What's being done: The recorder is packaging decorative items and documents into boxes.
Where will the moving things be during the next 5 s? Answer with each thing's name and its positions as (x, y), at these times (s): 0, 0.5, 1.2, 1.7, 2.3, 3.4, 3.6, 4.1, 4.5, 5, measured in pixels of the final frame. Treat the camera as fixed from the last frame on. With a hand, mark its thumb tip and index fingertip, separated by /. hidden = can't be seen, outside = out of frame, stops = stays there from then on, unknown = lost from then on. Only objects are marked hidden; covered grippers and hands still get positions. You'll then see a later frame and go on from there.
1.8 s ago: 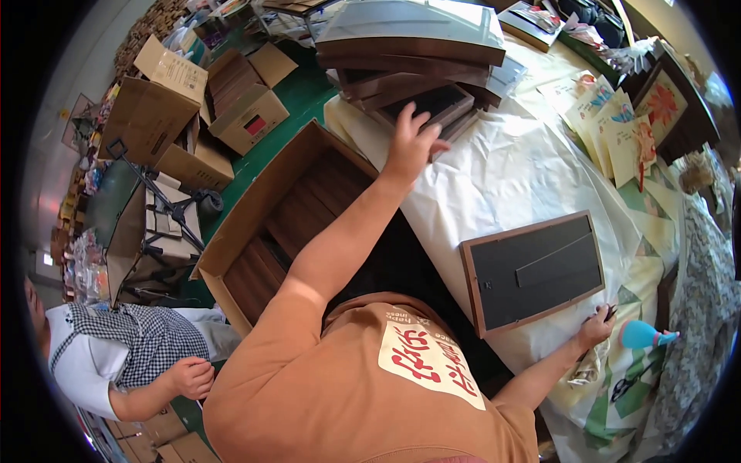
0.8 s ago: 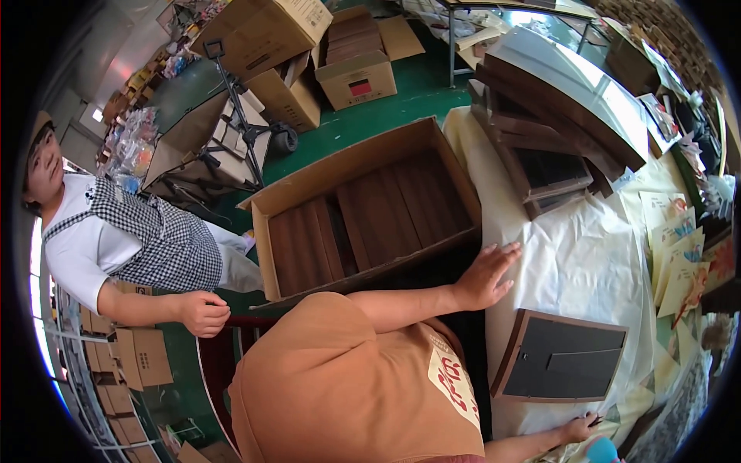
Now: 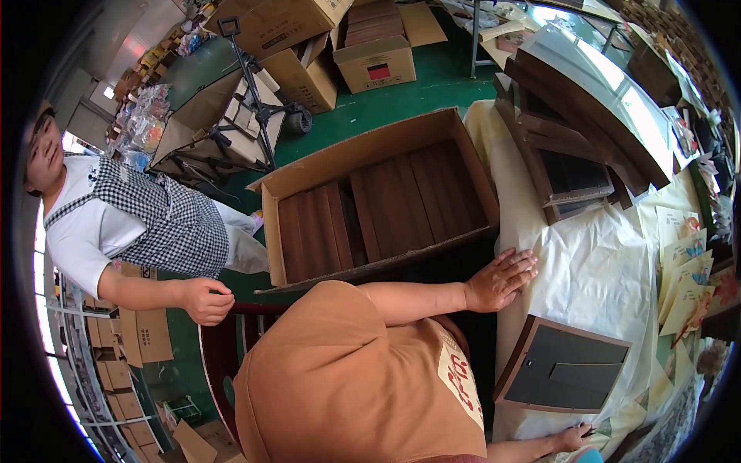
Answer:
brown wooden picture frame: (564, 366) (564, 366) (564, 366) (570, 361) (587, 350) (578, 353) (574, 358) (574, 361) (567, 367) (566, 359)
black backing board with stand: (567, 367) (567, 367) (567, 367) (574, 364) (595, 353) (603, 380) (601, 386) (684, 407) (629, 397) (620, 365)
small dark hand tool: (588, 432) (583, 428) (591, 425) (586, 428) (574, 455) (565, 446) (565, 446) (565, 446) (565, 446) hidden
left hand: (519, 288)/(536, 269) (505, 283)/(527, 270) (500, 335)/(493, 331) (542, 340)/(522, 329) (553, 303)/(566, 283) (545, 295)/(559, 280) (545, 296)/(559, 280) (550, 291)/(558, 278) (555, 306)/(563, 291) (558, 308)/(563, 290)
right hand: (590, 426)/(587, 425) (583, 421)/(582, 420) (592, 418)/(594, 415) (587, 422)/(584, 423) (574, 448)/(576, 451) (578, 364)/(589, 364) (581, 360)/(584, 368) (664, 384)/(644, 405) (648, 398)/(652, 396) (608, 399)/(611, 397)

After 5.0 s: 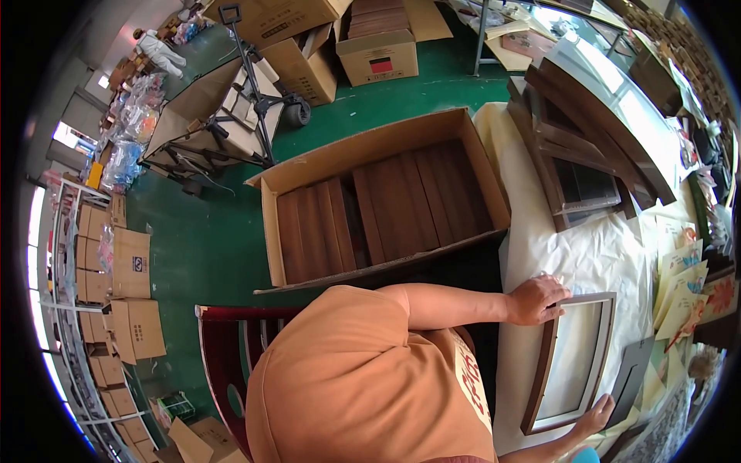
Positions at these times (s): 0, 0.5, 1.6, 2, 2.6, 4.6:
brown wooden picture frame: (571, 362) (572, 363) (580, 343) (581, 323) (574, 362) hidden
left hand: (562, 312)/(567, 294) (561, 314)/(567, 296) (552, 318)/(566, 295) (540, 322)/(564, 297) (543, 321)/(566, 296) unknown
right hand: (604, 398)/(607, 396) (589, 401)/(596, 397) (585, 417)/(592, 416) (589, 385)/(597, 384) (582, 415)/(589, 414) (587, 410)/(598, 416)

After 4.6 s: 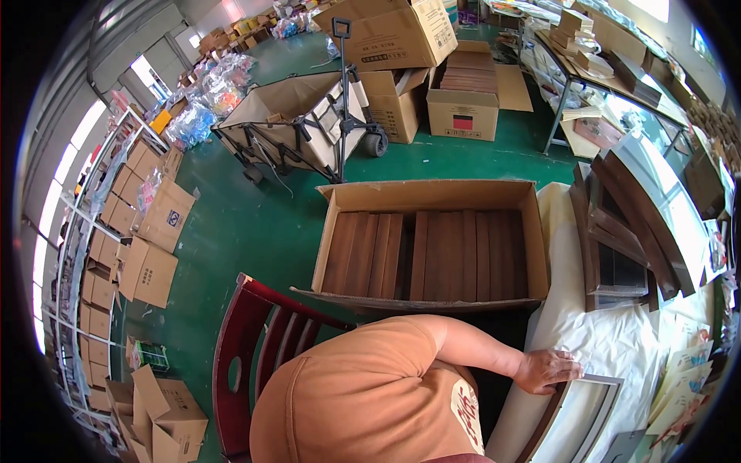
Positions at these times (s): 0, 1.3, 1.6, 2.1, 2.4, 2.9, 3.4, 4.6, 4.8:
brown wooden picture frame: hidden (575, 426) (574, 426) (575, 423) (588, 404) (575, 424) (572, 431) stops

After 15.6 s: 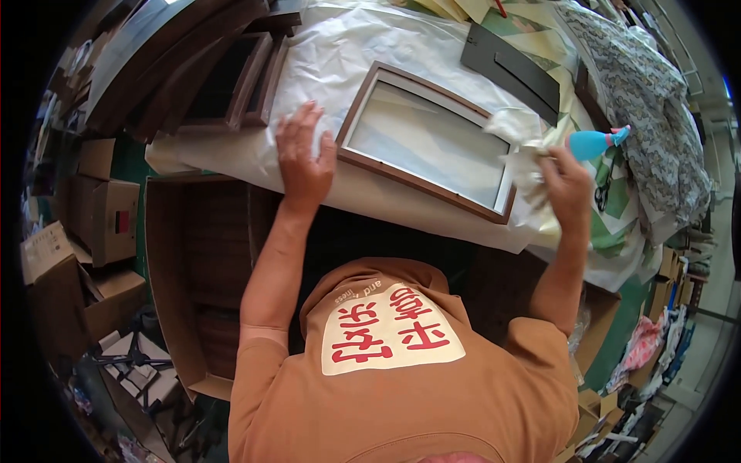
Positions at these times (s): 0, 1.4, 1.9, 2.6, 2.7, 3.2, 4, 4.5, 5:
brown wooden picture frame: (430, 142) (438, 143) (436, 141) (440, 142) (436, 142) (437, 136) (435, 135) (438, 145) (424, 257)
cream wiping cloth: (521, 148) (389, 115) (507, 149) (557, 171) (550, 165) (589, 199) hidden hidden hidden
cream card with red decoration: (480, 7) (480, 7) (480, 7) (480, 7) (480, 7) (480, 7) outside outside (134, 313)
left hand: (325, 132)/(322, 109) (375, 120)/(370, 103) (371, 120)/(365, 104) (363, 132)/(363, 115) (353, 137)/(353, 116) (348, 141)/(347, 117) (354, 130)/(348, 111) (362, 122)/(350, 104) (132, 302)/(100, 235)
right hand: (547, 164)/(546, 156) (433, 109)/(429, 108) (549, 143)/(546, 144) (570, 151)/(567, 149) (553, 129)/(554, 137) (481, 23)/(483, 20) outside outside (319, 230)/(303, 235)

